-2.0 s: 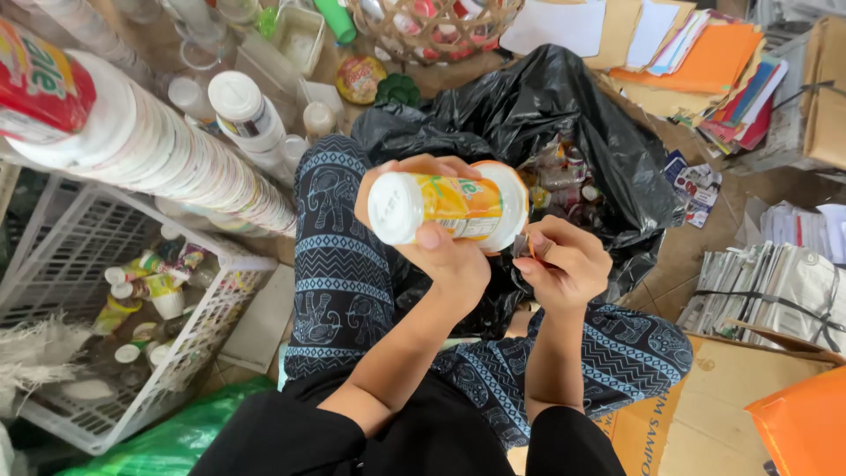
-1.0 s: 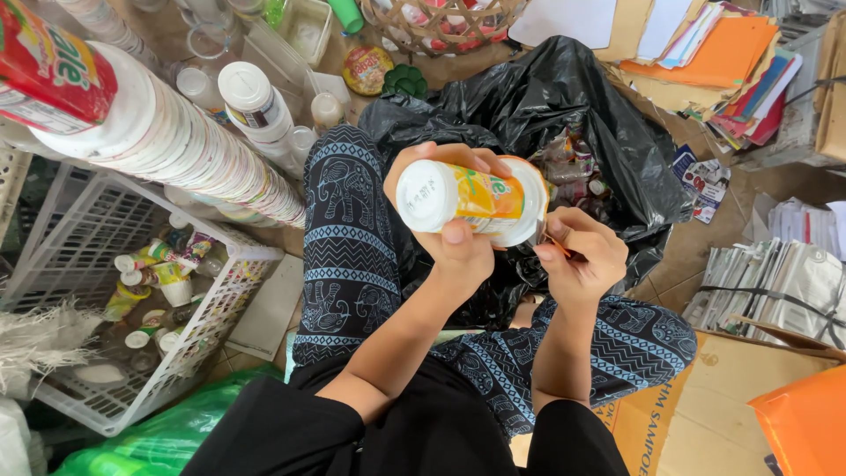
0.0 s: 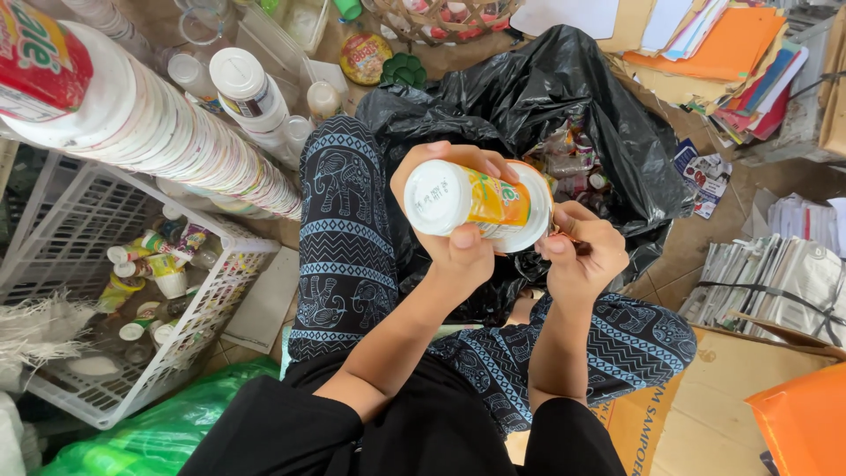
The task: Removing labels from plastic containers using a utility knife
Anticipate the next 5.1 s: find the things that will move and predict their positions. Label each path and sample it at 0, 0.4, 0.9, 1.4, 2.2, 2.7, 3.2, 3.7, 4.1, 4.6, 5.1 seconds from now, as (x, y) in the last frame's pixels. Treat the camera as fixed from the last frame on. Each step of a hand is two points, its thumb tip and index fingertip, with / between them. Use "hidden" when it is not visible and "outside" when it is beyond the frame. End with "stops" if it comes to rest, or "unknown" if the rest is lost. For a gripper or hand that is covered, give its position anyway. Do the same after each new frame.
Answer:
white plastic cup with yellow-orange label: (477, 204) (476, 208) (454, 202) (480, 216) (488, 227) (487, 230) (502, 238) (518, 167) (484, 172) (462, 190) (453, 183)
red utility knife: (562, 237) (570, 242) (551, 242) (571, 254) (575, 248) (577, 250) (570, 248) (551, 220) (536, 239) (543, 231) (536, 234)
thin orange plastic rim strip: (553, 225) (563, 232) (539, 230) (565, 244) (563, 263) (561, 275) (554, 288) (535, 236) (512, 263) (526, 256) (515, 264)
left hand: (466, 236)/(442, 144) (461, 256)/(439, 152) (512, 228)/(401, 142) (528, 221)/(437, 137) (536, 230)/(451, 142) (538, 240)/(461, 142) (544, 261)/(483, 144) (531, 222)/(498, 126) (450, 210)/(425, 100) (504, 178)/(383, 141) (485, 173)/(378, 142)
right hand: (550, 238)/(548, 223) (557, 247)/(556, 243) (542, 249)/(541, 240) (560, 252)/(564, 247) (577, 248)/(569, 241) (567, 248)/(559, 245) (576, 242)/(560, 233) (543, 224)/(548, 203) (524, 245)/(531, 223) (525, 235)/(538, 224) (523, 241)/(532, 230)

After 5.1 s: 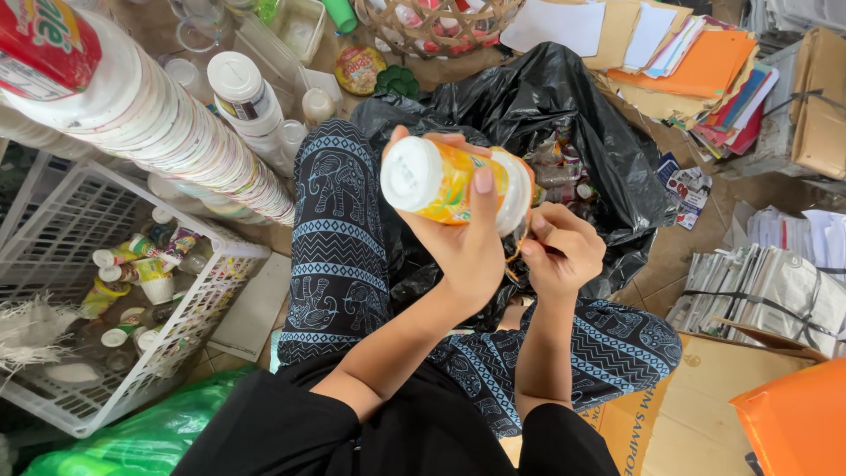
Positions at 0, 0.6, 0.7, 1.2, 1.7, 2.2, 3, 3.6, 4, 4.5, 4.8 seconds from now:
white plastic cup with yellow-orange label: (456, 182) (469, 206) (485, 221) (486, 219) (504, 227) (498, 224) (511, 239) (518, 253) (516, 250) (508, 195) (463, 193)
red utility knife: (534, 235) (550, 245) (563, 237) (565, 244) (571, 246) (570, 245) (580, 244) (580, 252) (571, 244) (559, 233) (534, 253)
thin orange plastic rim strip: (513, 264) (530, 283) (536, 309) (534, 290) (534, 288) (524, 282) (544, 281) (562, 286) (560, 289) (513, 257) (505, 268)
left hand: (487, 173)/(383, 142) (511, 196)/(410, 147) (526, 212)/(424, 158) (522, 228)/(435, 154) (551, 248)/(476, 156) (539, 249)/(477, 143) (552, 269)/(502, 151) (550, 283)/(523, 159) (544, 306)/(526, 188) (488, 242)/(491, 126) (508, 236)/(437, 125)
right hand: (521, 242)/(530, 232) (538, 250)/(545, 242) (557, 244)/(557, 235) (559, 256)/(557, 250) (576, 257)/(558, 259) (573, 258)/(560, 268) (583, 253)/(560, 250) (586, 260)/(570, 249) (587, 256)/(568, 258) (550, 233)/(555, 218) (525, 262)/(526, 244)

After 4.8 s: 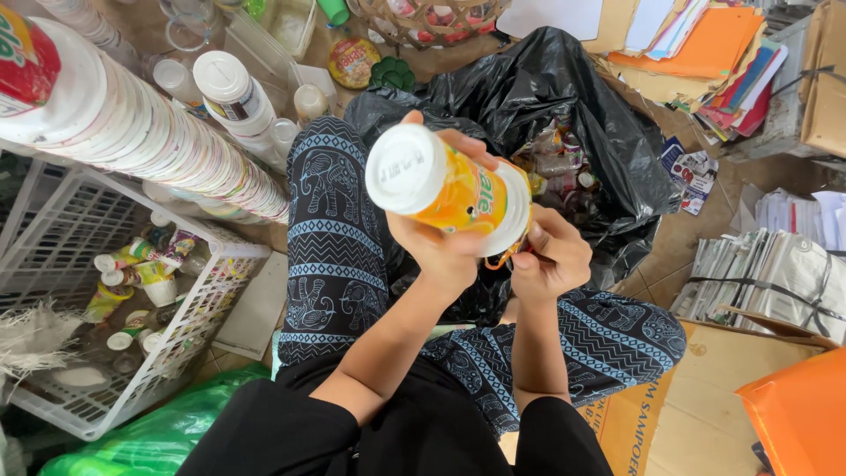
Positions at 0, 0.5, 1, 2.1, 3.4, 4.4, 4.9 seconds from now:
white plastic cup with yellow-orange label: (448, 189) (467, 197) (457, 190) (507, 216) (450, 166) (447, 175) (399, 153)
red utility knife: (527, 247) (549, 238) (541, 230) hidden (517, 213) (512, 197) (507, 192)
thin orange plastic rim strip: (498, 263) (527, 250) (511, 264) hidden (487, 233) hidden hidden
left hand: (494, 233)/(420, 119) (518, 205)/(438, 124) (515, 192)/(424, 113) (548, 253)/(513, 137) (487, 176)/(442, 107) (481, 192)/(456, 129) (414, 173)/(371, 97)
right hand: (517, 257)/(519, 238) (536, 239)/(536, 228) (536, 234)/(529, 218) (578, 231)/(560, 233) (519, 207)/(510, 200) (487, 175)/(486, 182) (491, 160)/(488, 170)

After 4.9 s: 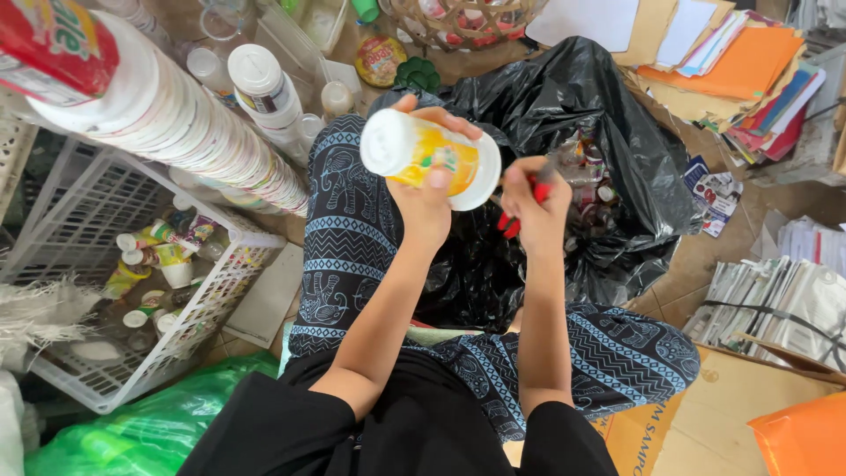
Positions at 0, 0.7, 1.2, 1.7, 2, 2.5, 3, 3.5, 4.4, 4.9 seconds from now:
white plastic cup with yellow-orange label: (431, 156) (450, 149) (469, 189) (477, 222) (476, 227) (476, 228) (481, 238) (495, 252) (481, 251) (489, 264)
red utility knife: (530, 201) (511, 206) (541, 251) (545, 270) (547, 275) (559, 272) (562, 282) (575, 287) (566, 286) (578, 280)
left hand: (445, 177)/(407, 99) (488, 157)/(419, 118) (516, 173)/(433, 151) (506, 209)/(445, 180) (496, 214)/(444, 187) (495, 214)/(447, 185) (510, 241)/(464, 194) (533, 268)/(489, 220) (518, 265)/(468, 213) (530, 283)/(480, 230)
right hand: (516, 167)/(513, 177) (531, 154)/(501, 177) (516, 261)/(526, 237) (526, 285)/(536, 253) (522, 287)/(538, 255) (536, 284)/(543, 251) (553, 304)/(548, 262) (575, 309)/(561, 265) (570, 302)/(544, 263) (589, 295)/(554, 266)

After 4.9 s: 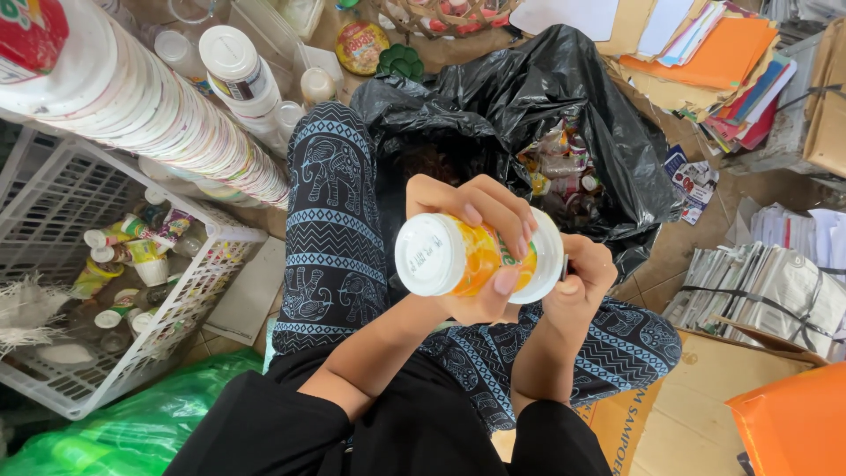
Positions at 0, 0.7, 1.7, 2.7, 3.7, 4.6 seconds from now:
white plastic cup with yellow-orange label: (478, 254) (480, 255) (462, 219) (460, 217) (454, 204) (484, 173)
red utility knife: (566, 268) (562, 261) (532, 255) (532, 249) (540, 229) (567, 228)
left hand: (521, 272)/(469, 218) (524, 272)/(473, 222) (503, 226)/(455, 184) (501, 221)/(451, 181) (492, 227)/(450, 169) (504, 196)/(462, 107)
right hand: (577, 283)/(541, 255) (581, 277)/(540, 249) (546, 242)/(519, 247) (544, 238)/(518, 242) (500, 223)/(504, 209) (573, 208)/(557, 223)

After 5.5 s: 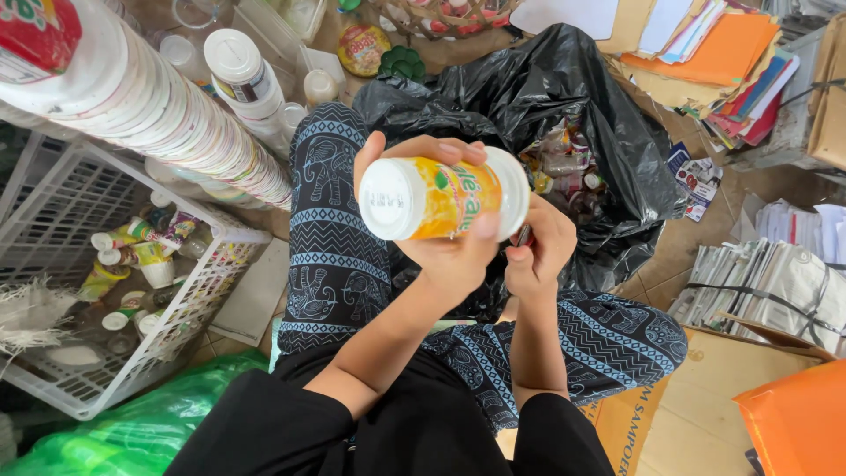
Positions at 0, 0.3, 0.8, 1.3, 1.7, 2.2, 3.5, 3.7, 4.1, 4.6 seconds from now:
white plastic cup with yellow-orange label: (444, 197) (445, 197) (446, 198) (439, 211) (447, 217) (443, 215) (448, 216) (452, 223) (453, 219) (454, 212)
red utility knife: (522, 238) (520, 254) (521, 252) (520, 256) (529, 256) (528, 252) (530, 252) (536, 248) stops
left hand: (490, 206)/(378, 136) (483, 182)/(381, 139) (470, 181)/(381, 143) (463, 196)/(372, 155) (474, 209)/(384, 166) (468, 207)/(383, 162) (476, 213)/(397, 163) (478, 218)/(401, 175) (478, 216)/(401, 166) (481, 207)/(407, 156)
right hand: (512, 247)/(504, 222) (504, 259)/(516, 238) (498, 260)/(512, 226) (501, 268)/(509, 218) (517, 269)/(516, 214) (519, 264)/(512, 215) (524, 263)/(511, 216) (535, 255)/(517, 213) (540, 260)/(519, 218) (534, 256)/(519, 253)

